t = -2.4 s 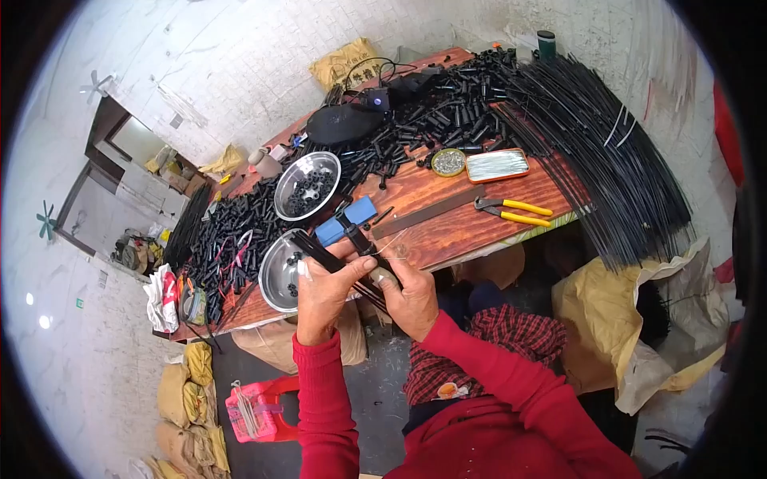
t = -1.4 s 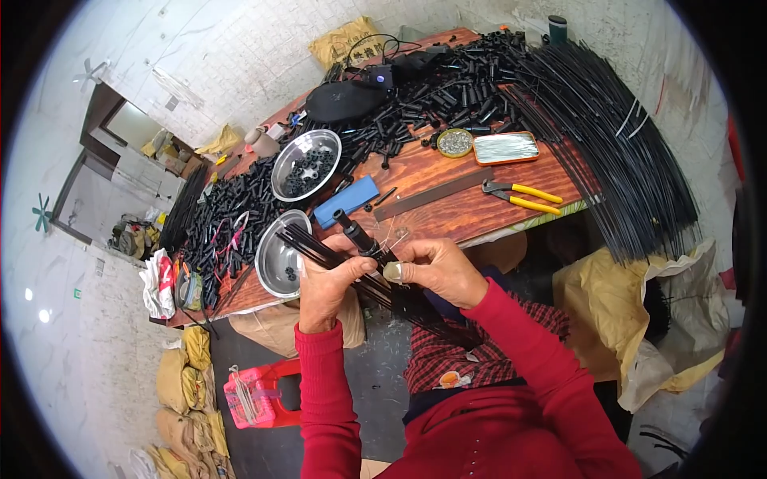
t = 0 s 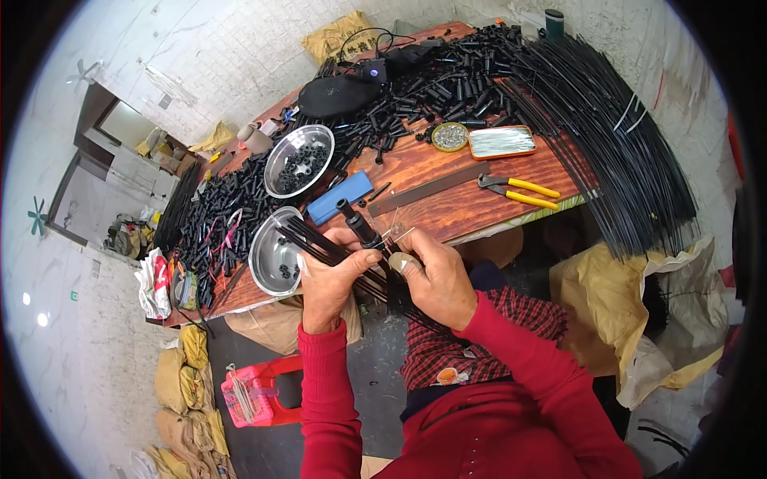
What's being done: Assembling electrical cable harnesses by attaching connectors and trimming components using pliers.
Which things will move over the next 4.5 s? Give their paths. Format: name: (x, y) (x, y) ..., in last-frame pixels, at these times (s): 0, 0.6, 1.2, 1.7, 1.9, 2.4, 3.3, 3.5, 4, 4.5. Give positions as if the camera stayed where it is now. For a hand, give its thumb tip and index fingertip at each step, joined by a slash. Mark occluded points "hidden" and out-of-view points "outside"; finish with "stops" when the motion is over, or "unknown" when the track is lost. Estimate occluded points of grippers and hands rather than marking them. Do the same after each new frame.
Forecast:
bundle of black ribs with wired plastic hub: (373, 268) (374, 269) (376, 268) (376, 270) (377, 271) (377, 276) (405, 286) (406, 282) (386, 270) (381, 270)
left hand: (378, 254)/(365, 240) (379, 255)/(368, 241) (377, 252)/(367, 238) (376, 262)/(364, 241) (378, 264)/(366, 243) (378, 271)/(369, 246) (410, 300)/(395, 267) (411, 300)/(402, 264) (385, 274)/(371, 235) (372, 257)/(360, 234)
right hand: (399, 261)/(401, 252) (407, 262)/(412, 252) (401, 263)/(409, 252) (403, 262)/(402, 257) (402, 266)/(398, 262) (399, 272)/(399, 268) (427, 288)/(429, 286) (428, 285)/(430, 282) (404, 279)/(405, 274) (399, 269)/(405, 259)

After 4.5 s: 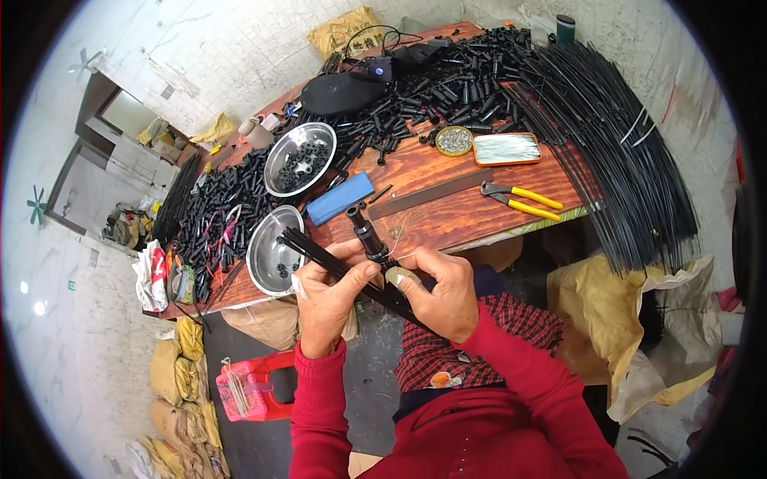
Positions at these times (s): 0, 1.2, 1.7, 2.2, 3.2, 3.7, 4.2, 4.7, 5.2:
left hand: (372, 265)/(361, 241) (378, 262)/(367, 237) (383, 263)/(373, 245) (385, 255)/(378, 242) (382, 259)/(376, 243) (380, 254)/(379, 227) (387, 255)/(380, 229) (386, 249)/(382, 229) (388, 250)/(386, 227)
right hand: (398, 278)/(405, 268) (399, 272)/(402, 273) (403, 268)/(403, 267) (405, 264)/(407, 264) (400, 267)/(405, 265) (398, 266)/(400, 265) (407, 260)/(410, 261) stops

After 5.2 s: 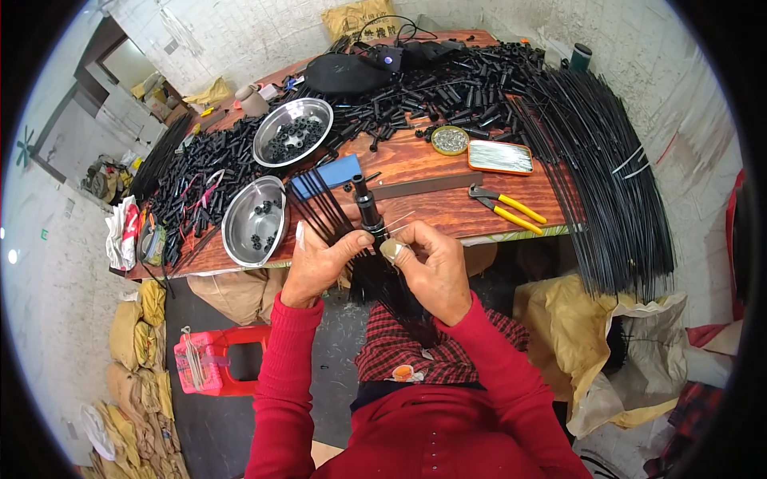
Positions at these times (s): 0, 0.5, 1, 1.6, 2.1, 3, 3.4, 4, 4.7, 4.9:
right hand: (391, 247)/(394, 249) (391, 249)/(394, 251) (394, 243)/(398, 247) (389, 251)/(394, 252) (391, 252)/(398, 251) (395, 245)/(397, 241) (399, 233)/(403, 241) (390, 250)/(391, 250) stops

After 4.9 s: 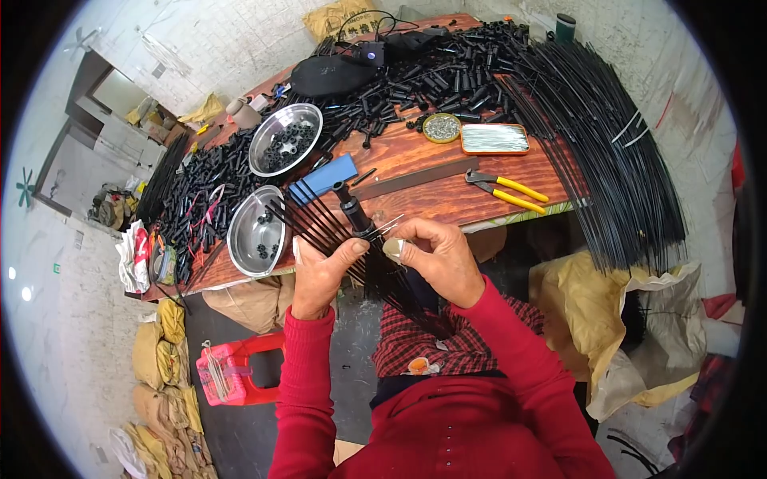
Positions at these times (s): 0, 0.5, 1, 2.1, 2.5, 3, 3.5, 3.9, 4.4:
left hand: (368, 239)/(363, 221) (367, 238)/(362, 219) (370, 237)/(364, 217) (371, 234)/(366, 216) (376, 232)/(371, 217) (374, 238)/(368, 215) (368, 242)/(361, 216) (365, 241)/(359, 208) (368, 232)/(369, 206)
right hand: (392, 249)/(391, 246) (390, 247)/(390, 242) (392, 242)/(396, 240) (398, 241)/(406, 233) (397, 245)/(397, 224) (392, 247)/(398, 232) (395, 254)/(397, 244) stops

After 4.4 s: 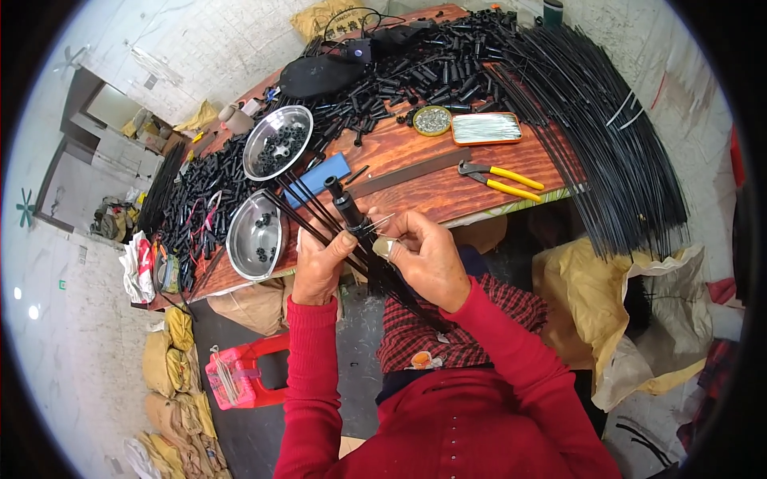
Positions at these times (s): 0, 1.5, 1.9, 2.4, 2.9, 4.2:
bundle of black ribs with wired plastic hub: (366, 247) (356, 236) (354, 236) (351, 241) (346, 253) (352, 241)
yellow-handled pliers: (497, 178) (497, 178) (497, 178) (497, 178) (497, 178) (471, 200)
left hand: (358, 232)/(359, 205) (356, 241)/(342, 212) (355, 236)/(345, 203) (353, 242)/(341, 206) (342, 257)/(339, 221) (357, 246)/(354, 215)
right hand: (380, 246)/(388, 239) (380, 245)/(386, 226) (380, 249)/(380, 233) (373, 256)/(372, 237) (373, 253)/(370, 244) (479, 207)/(480, 218)

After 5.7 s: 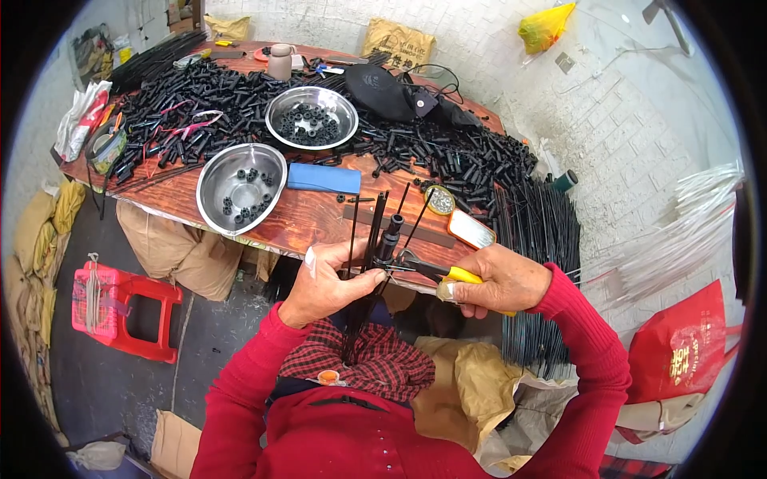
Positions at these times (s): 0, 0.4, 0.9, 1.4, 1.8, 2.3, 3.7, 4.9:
bundle of black ribs with wired plastic hub: (374, 267) (376, 266) (365, 265) (354, 264) (355, 262) (355, 259) (346, 266) (357, 267)
yellow-handled pliers: (455, 278) (455, 277) (438, 282) (403, 290) (393, 289) (390, 288) (459, 274) (479, 275)
left hand: (380, 277)/(387, 250) (383, 275)/(389, 248) (367, 274)/(374, 247) (360, 271)/(363, 245) (359, 267)/(365, 242) (354, 262)/(361, 238) (349, 269)/(352, 240) (363, 266)/(361, 238)
right hand: (451, 294)/(453, 302) (453, 292)/(458, 294) (434, 295)/(437, 300) (395, 304)/(399, 297) (373, 300)/(381, 292) (363, 291)/(377, 291) (443, 278)/(457, 273) (376, 291)/(383, 269)

